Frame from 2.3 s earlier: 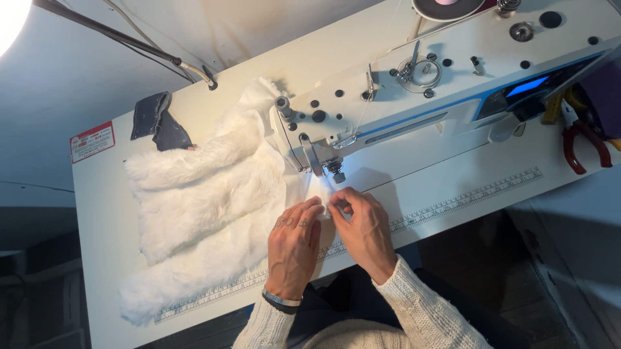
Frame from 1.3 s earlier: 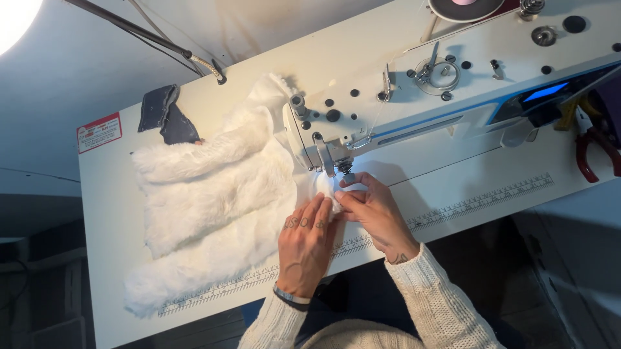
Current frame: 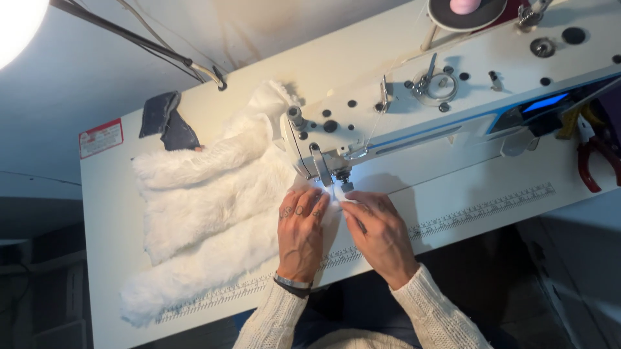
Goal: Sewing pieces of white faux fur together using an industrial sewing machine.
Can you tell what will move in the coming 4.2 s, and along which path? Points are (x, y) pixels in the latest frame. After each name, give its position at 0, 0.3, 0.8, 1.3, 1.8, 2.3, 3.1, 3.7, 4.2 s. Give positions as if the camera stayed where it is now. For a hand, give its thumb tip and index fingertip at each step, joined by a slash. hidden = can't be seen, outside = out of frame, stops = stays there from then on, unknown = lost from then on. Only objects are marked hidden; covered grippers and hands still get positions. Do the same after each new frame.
white faux fur garment: (231, 202) (230, 199) (225, 202) (203, 205) (204, 221) (219, 209) (225, 198) (221, 200) (225, 208)
left hand: (321, 213)/(329, 192) (311, 218)/(305, 191) (294, 193)/(294, 172) (286, 172)/(286, 177) (288, 183)/(289, 177) (309, 206)/(311, 200) (293, 182)/(294, 173) (292, 162)/(293, 165) (315, 212)/(318, 207)
right hand: (345, 210)/(341, 202) (347, 205)/(343, 195) (330, 193)/(338, 181) (348, 226)/(334, 224) (315, 246)/(304, 224) (320, 241)/(316, 208) (315, 232)/(322, 198) (305, 240)/(311, 193) (313, 240)/(320, 221)

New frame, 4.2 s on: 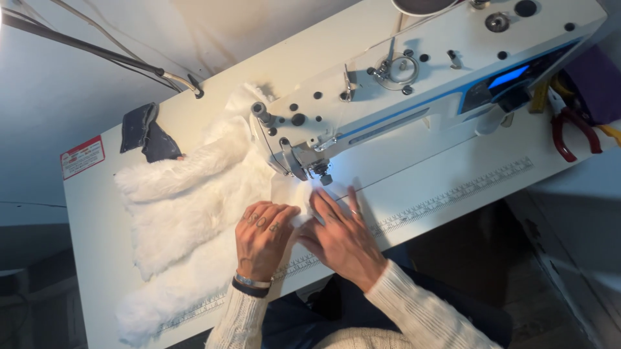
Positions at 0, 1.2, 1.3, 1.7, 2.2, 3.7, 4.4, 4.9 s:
left hand: (298, 209)/(302, 204) (315, 226)/(316, 208) (316, 229)/(317, 209) (320, 235)/(320, 209) (281, 213)/(283, 197) (274, 204)/(274, 198) (304, 233)/(309, 209) (276, 201)/(270, 180)
right hand: (301, 238)/(306, 218) (325, 239)/(319, 219) (333, 234)/(321, 219) (338, 215)/(316, 198) (333, 203)/(315, 186) (321, 200)/(332, 183) (313, 219)/(322, 187) (294, 230)/(300, 187)

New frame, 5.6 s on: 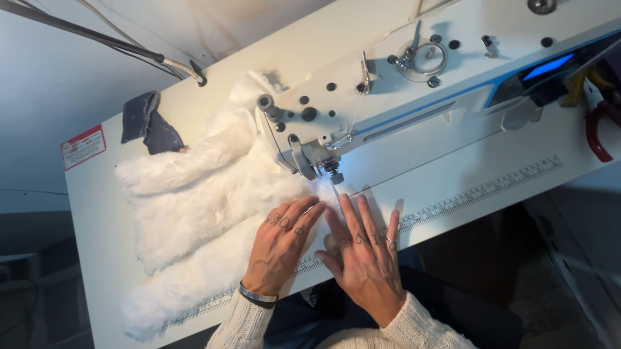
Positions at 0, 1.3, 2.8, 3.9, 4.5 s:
left hand: (318, 225)/(325, 201) (294, 198)/(258, 171) (284, 191)/(281, 184) (305, 200)/(305, 185) (306, 199)/(312, 182)
right hand: (315, 255)/(330, 208) (325, 239)/(324, 202) (324, 191)/(330, 195) (317, 191)/(318, 179) (323, 181)/(345, 164)

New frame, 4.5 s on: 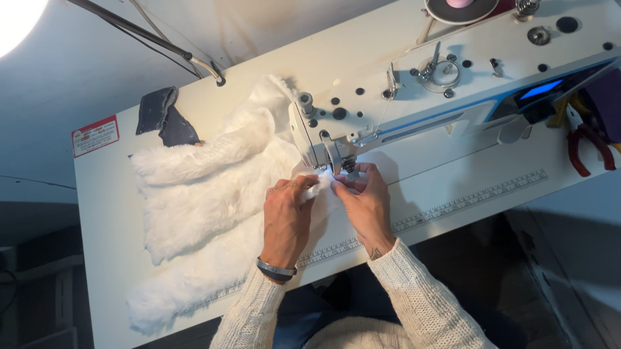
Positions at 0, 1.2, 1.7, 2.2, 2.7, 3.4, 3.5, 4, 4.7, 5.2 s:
white faux fur garment: (229, 200) (227, 200) (229, 204) (224, 205) (230, 205) (228, 201) (226, 199) (227, 202) (216, 194) (206, 194)
left hand: (314, 198)/(322, 182) (332, 214)/(333, 179) (334, 206)/(333, 188) (317, 213)/(320, 190) (305, 202)/(311, 187) (320, 200)/(322, 187) (323, 204)/(325, 187) (319, 206)/(329, 188) (288, 211)/(287, 200) (270, 194)/(274, 182)
right hand: (330, 182)/(350, 168) (367, 167)/(348, 168) (367, 181)/(355, 173) (349, 198)/(338, 188) (326, 186)/(331, 183) (334, 182)/(342, 179) (337, 183)/(336, 181) (374, 188)/(376, 178) (338, 218)/(333, 208) (238, 255)/(234, 237)

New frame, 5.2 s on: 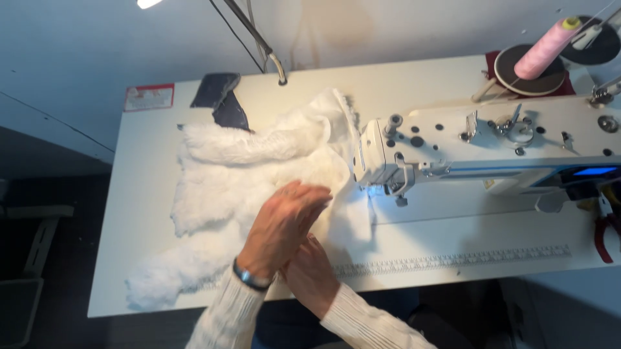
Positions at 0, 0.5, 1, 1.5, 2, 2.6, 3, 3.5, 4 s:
white faux fur garment: (260, 189) (265, 193) (259, 194) (253, 193) (258, 194) (259, 198) (257, 197) (253, 204) (246, 207)
left hand: (323, 207)/(330, 197) (274, 216)/(274, 185) (258, 200)/(255, 176) (342, 210)/(346, 201) (334, 217)/(334, 208) (335, 216)/(336, 204) (334, 217)/(336, 206) (334, 214)/(340, 202) (335, 213)/(339, 201)
right hand: (269, 257)/(269, 238) (350, 262)/(360, 230) (408, 218)/(403, 208) (383, 232)/(373, 219) (370, 253)/(356, 233) (365, 253)/(351, 238) (367, 252)/(355, 240) (366, 259)/(351, 247) (366, 262)/(349, 250)

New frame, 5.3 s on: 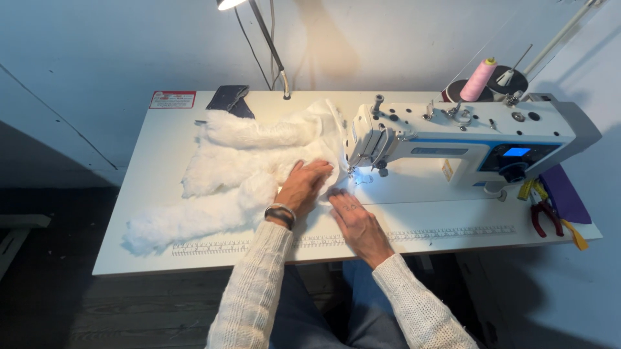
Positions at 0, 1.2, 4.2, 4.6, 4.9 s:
white faux fur garment: (257, 170) (262, 157) (263, 180) (255, 164) (253, 165)
left hand: (325, 180)/(332, 169) (320, 161)/(317, 159) (331, 243)/(326, 232) (269, 209)/(273, 198) (281, 200)/(285, 190)
right hand: (332, 212)/(330, 197) (346, 256)/(335, 230) (517, 229)/(521, 201) (324, 213)/(320, 177) (316, 195)/(320, 193)

